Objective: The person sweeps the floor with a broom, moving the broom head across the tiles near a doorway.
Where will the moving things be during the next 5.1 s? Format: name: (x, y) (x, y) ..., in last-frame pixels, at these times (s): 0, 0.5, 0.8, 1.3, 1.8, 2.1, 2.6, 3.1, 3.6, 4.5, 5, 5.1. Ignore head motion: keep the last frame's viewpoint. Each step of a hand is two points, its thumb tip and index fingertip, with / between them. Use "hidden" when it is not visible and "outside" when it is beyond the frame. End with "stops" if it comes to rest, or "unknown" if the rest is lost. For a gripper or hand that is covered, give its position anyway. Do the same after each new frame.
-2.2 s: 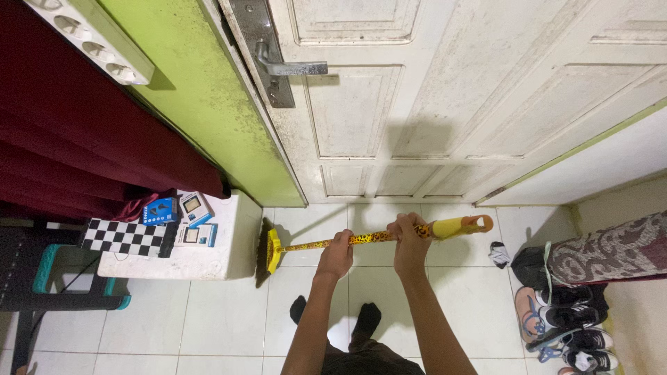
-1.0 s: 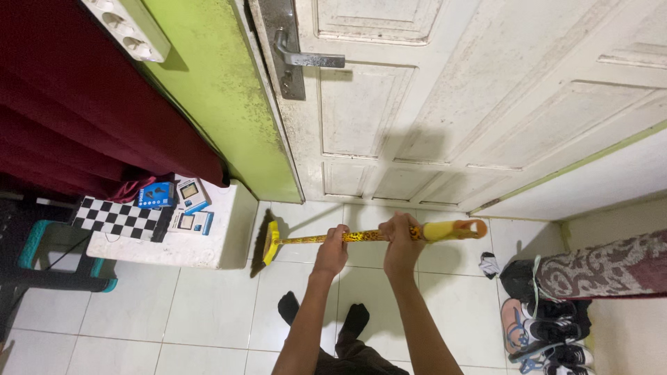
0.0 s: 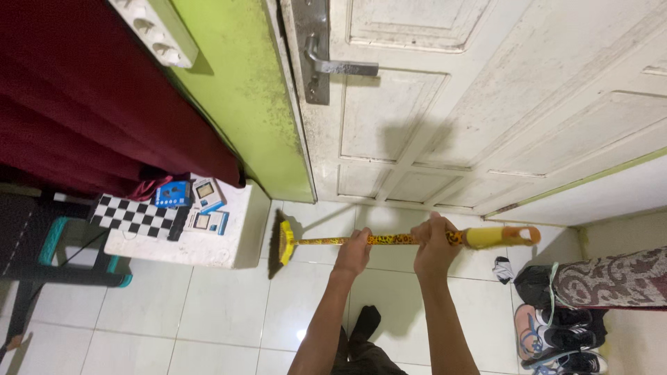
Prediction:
yellow broom with leopard-print handle: (388, 240) (391, 235) (389, 239) (410, 238) (411, 236) (436, 231) (417, 231) (423, 228) (429, 232) (455, 238) (412, 246) (425, 244)
left hand: (370, 246)/(369, 237) (366, 242)/(367, 233) (363, 243)/(365, 240) (378, 241)/(381, 235) (380, 242)/(381, 237) (403, 238)/(402, 230) (383, 237)/(385, 230) (389, 235)/(392, 226) (395, 236)/(398, 228) (416, 241)/(416, 234) (375, 252)/(377, 244) (388, 246)/(390, 239)
right hand: (434, 214)/(437, 238) (449, 214)/(450, 239) (444, 219)/(443, 243) (490, 223)/(480, 232) (444, 221)/(450, 236) (483, 216)/(489, 237) (457, 212)/(462, 229) (470, 210)/(475, 223) (462, 214)/(468, 230) (504, 223)/(506, 240) (448, 231)/(454, 249) (459, 227)/(467, 246)

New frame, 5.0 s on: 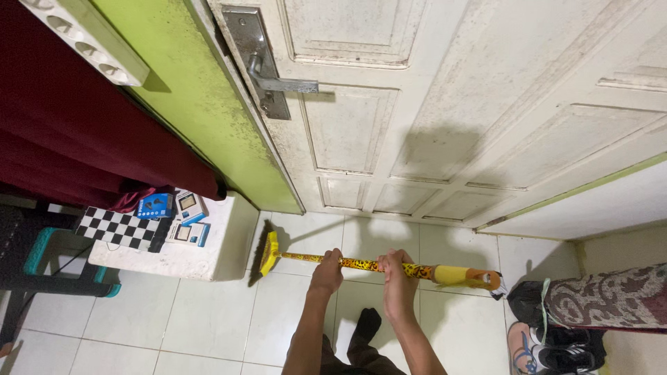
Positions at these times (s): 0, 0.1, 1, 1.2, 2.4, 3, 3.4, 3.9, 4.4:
yellow broom with leopard-print handle: (365, 265) (376, 263) (371, 273) (381, 272) (340, 281) (341, 281) (336, 279) (336, 281) (354, 274)
left hand: (335, 269)/(338, 261) (348, 263)/(350, 256) (344, 270)/(349, 263) (353, 270)/(356, 262) (314, 280)/(316, 270) (317, 280)/(318, 274) (314, 279)/(317, 271) (310, 277)/(315, 269) (329, 272)/(332, 263)
right hand: (391, 252)/(394, 270) (401, 248)/(407, 267) (399, 264)/(395, 281) (413, 266)/(412, 284) (371, 272)/(370, 294) (373, 274)/(371, 296) (358, 272)/(357, 293) (363, 274)/(358, 297) (388, 261)/(385, 284)

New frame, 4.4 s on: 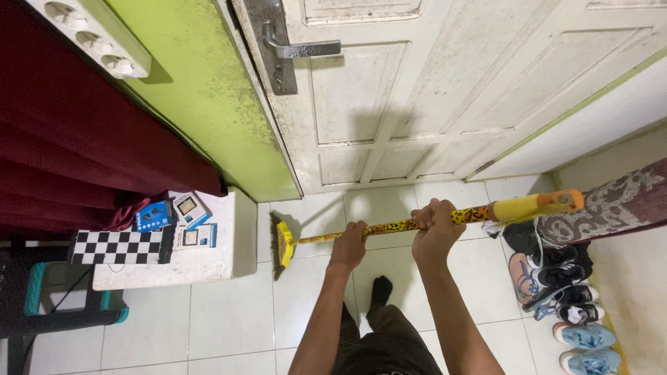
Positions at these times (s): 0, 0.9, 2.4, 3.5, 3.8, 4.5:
yellow broom with leopard-print handle: (396, 226) (367, 217) (382, 219) (351, 245) (358, 243) (378, 225)
left hand: (365, 235)/(364, 227) (338, 236)/(338, 225) (357, 234)/(357, 224) (331, 253)/(331, 239) (338, 251)/(338, 240) (350, 236)/(350, 228)
right hand: (435, 200)/(439, 221) (399, 185)/(404, 200) (412, 187)/(418, 205) (381, 222)/(382, 245) (391, 219)/(392, 243) (413, 198)/(419, 219)

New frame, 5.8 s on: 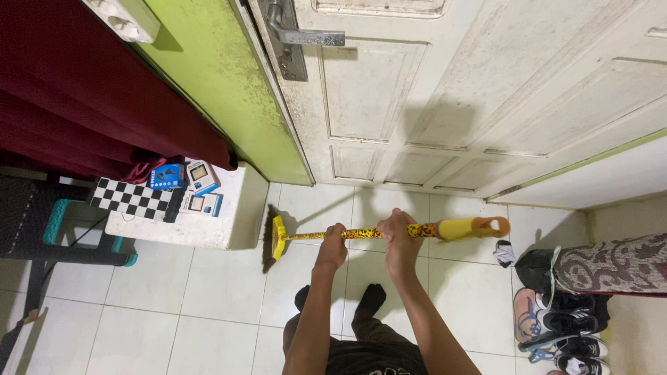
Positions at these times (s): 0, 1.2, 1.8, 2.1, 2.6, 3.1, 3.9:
yellow broom with leopard-print handle: (369, 233) (423, 232) (400, 240) (422, 235) (400, 237) (407, 235) (394, 257)
left hand: (340, 241)/(344, 231) (384, 236)/(387, 226) (367, 243)/(372, 234) (384, 240)/(385, 230) (368, 240)/(370, 235) (372, 239)/(374, 230) (362, 253)/(366, 246)
right hand: (397, 209)/(397, 233) (472, 212)/(470, 234) (433, 222)/(435, 243) (469, 217)/(469, 239) (433, 221)/(429, 237) (456, 217)/(460, 237) (442, 249)/(439, 271)

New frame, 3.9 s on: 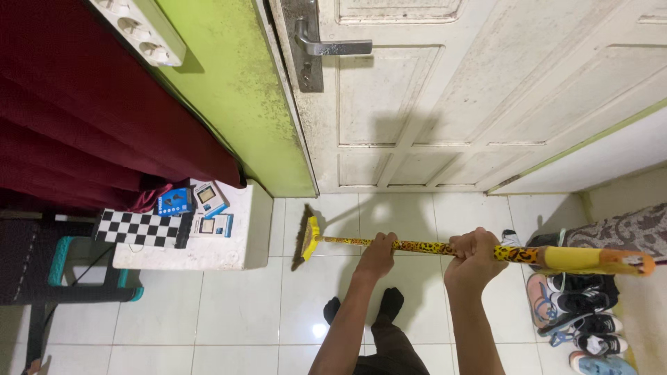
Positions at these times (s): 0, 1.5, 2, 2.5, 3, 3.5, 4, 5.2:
yellow broom with leopard-print handle: (427, 248) (399, 271) (413, 273) (415, 277) (415, 274) (414, 275) (407, 265) (417, 236)
left hand: (391, 250)/(393, 243) (361, 266)/(369, 256) (374, 263)/(379, 257) (377, 268)/(383, 260) (373, 266)/(379, 260) (374, 263)/(381, 257) (363, 260)/(370, 252) (379, 246)/(384, 234)
right hand: (479, 231)/(480, 252) (439, 267)/(431, 285) (469, 271)/(463, 293) (460, 277)/(450, 291) (469, 273)/(463, 293) (454, 270)/(443, 284) (457, 262)/(453, 283) (457, 214)/(462, 234)

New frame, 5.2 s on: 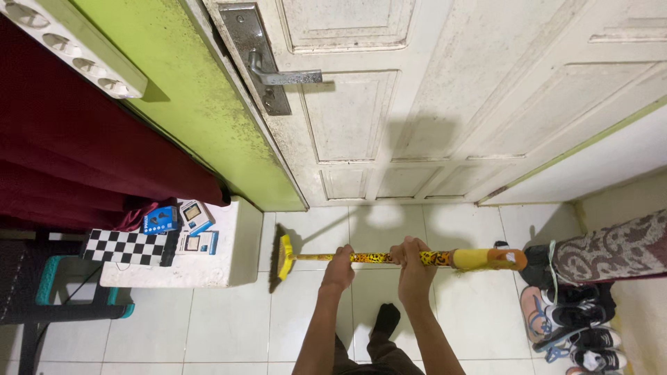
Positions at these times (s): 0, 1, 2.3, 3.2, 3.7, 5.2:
yellow broom with leopard-print handle: (377, 258) (395, 251) (431, 239) (451, 232) (404, 251) (392, 297)
left hand: (346, 267)/(351, 254) (362, 262)/(366, 249) (390, 248)/(394, 238) (408, 245)/(413, 234) (365, 257)/(372, 246) (358, 284)/(362, 278)
right hand: (408, 238)/(412, 258) (429, 231)/(431, 250) (469, 215)/(469, 232) (499, 206)/(499, 227) (445, 235)/(448, 252) (443, 300)/(436, 326)

